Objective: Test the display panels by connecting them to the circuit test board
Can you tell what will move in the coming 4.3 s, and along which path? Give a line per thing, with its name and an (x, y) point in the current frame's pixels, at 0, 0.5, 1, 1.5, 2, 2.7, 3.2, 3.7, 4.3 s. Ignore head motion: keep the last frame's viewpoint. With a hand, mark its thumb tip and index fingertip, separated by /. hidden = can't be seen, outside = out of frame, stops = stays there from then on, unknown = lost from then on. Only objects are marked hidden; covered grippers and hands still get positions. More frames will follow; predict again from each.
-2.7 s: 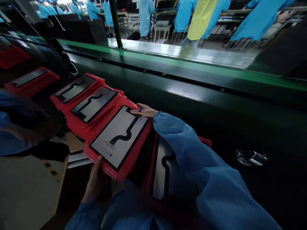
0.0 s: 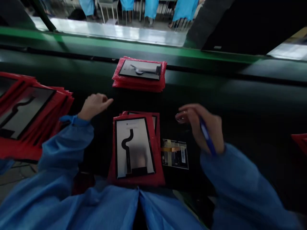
display panel with black flex cable: (134, 147) (137, 142) (140, 141) (140, 140) (137, 143) stops
blue pen: (207, 136) (181, 208) (153, 175) (157, 178) (183, 160) (180, 152) (167, 139) stops
orange flex cable: (171, 149) (171, 149) (171, 149) (171, 149) (171, 149) (164, 147) (152, 137) stops
left hand: (113, 99)/(108, 103) (127, 119)/(122, 122) (135, 130)/(141, 129) (137, 132)/(144, 130) (138, 137)/(140, 131) (142, 136)/(136, 130) (144, 136)/(138, 131) (143, 131)/(139, 129) (142, 126)/(140, 143)
right hand: (184, 106)/(177, 109) (163, 167)/(162, 163) (134, 158)/(140, 168) (137, 158)/(143, 168) (167, 154)/(173, 147) (164, 144)/(172, 145) (150, 138)/(151, 136) stops

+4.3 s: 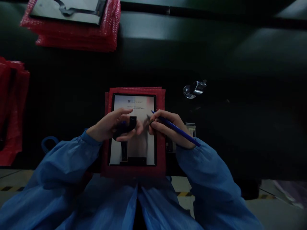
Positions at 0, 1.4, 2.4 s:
blue pen: (176, 128) (172, 133) (204, 137)
left hand: (136, 109)/(136, 134) (144, 124)/(142, 128) (125, 100)/(125, 96)
right hand: (150, 124)/(151, 123) (147, 125)/(148, 127) (184, 122)/(173, 113)

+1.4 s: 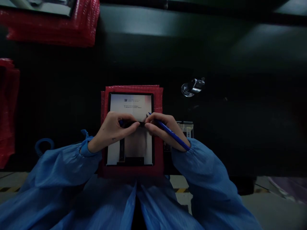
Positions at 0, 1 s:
blue pen: (169, 132) (201, 137)
left hand: (141, 123)/(139, 127) (121, 99)/(121, 95)
right hand: (144, 125)/(145, 126) (181, 121)/(169, 112)

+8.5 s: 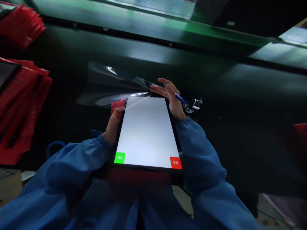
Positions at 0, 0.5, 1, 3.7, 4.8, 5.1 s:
display panel with black flex cable: (147, 132) (147, 132) (145, 127) hidden (140, 98) (140, 157)
blue pen: (178, 97) (178, 98) (208, 98) (196, 150) (193, 144) (189, 131)
right hand: (166, 82)/(158, 81) (165, 82)/(158, 81) (197, 70)/(185, 73) (189, 139)/(185, 136) (169, 135)/(176, 108) (171, 125)/(165, 121)

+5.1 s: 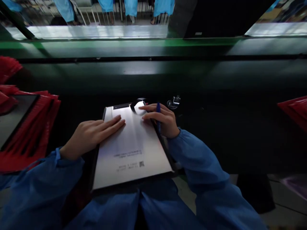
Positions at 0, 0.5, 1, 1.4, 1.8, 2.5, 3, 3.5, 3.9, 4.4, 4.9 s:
display panel with black flex cable: (130, 146) (130, 145) (134, 145) (134, 144) (133, 143) (133, 145) (89, 144) (90, 136) stops
display panel with black flex cable: hidden hidden (147, 112) (147, 112) (147, 112) (147, 112) (147, 112) (133, 132) (135, 129) (135, 132) (134, 133)
red bubble sleeve: (134, 143) (134, 143) (134, 143) (134, 143) (134, 143) (133, 143) (89, 142) (89, 134) stops
blue pen: (159, 118) (177, 116) (163, 137) (153, 137) (156, 135) (158, 129) (160, 129) (153, 157) (146, 156) (166, 146) (163, 132)
orange flex cable: hidden (163, 126) (148, 130) (142, 135) (142, 132) (148, 129) (150, 131) (137, 139) (140, 139) (138, 139) (146, 134)
left hand: (114, 132)/(122, 123) (114, 135)/(126, 132) (118, 134)/(124, 123) (138, 137)/(138, 139) (129, 133)/(129, 136) (112, 142)/(111, 146) (71, 138)/(68, 142) (129, 118)/(130, 114) (127, 117)/(129, 108) (124, 115)/(125, 111) (134, 119)/(134, 121)
right hand: (144, 115)/(142, 114) (158, 114)/(164, 109) (147, 129)/(155, 127) (138, 134)/(148, 133) (141, 129)/(152, 130) (144, 125)/(152, 125) (147, 122)/(152, 121) (129, 143)/(135, 148) (129, 145)/(136, 151) (149, 133)/(150, 134) (145, 134)/(157, 132)

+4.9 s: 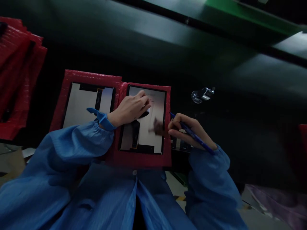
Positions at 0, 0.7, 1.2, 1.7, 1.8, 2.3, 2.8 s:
blue pen: (193, 134) (188, 125) (184, 126) (183, 125) (183, 125) (183, 125) (181, 126)
orange flex cable: (166, 130) (162, 118) (161, 117) (161, 117) (161, 117) (161, 118) (159, 120)
left hand: (149, 104)/(146, 105) (154, 110)/(148, 118) (157, 114)/(150, 117) (158, 115)/(150, 118) (158, 116)/(151, 118) (157, 115)/(151, 119) (156, 117)/(153, 119)
right hand: (167, 130)/(180, 130) (164, 117)/(175, 117) (161, 117)/(172, 119) (161, 116)/(172, 119) (161, 117)/(172, 119) (161, 117)/(172, 120) (159, 118)/(170, 121)

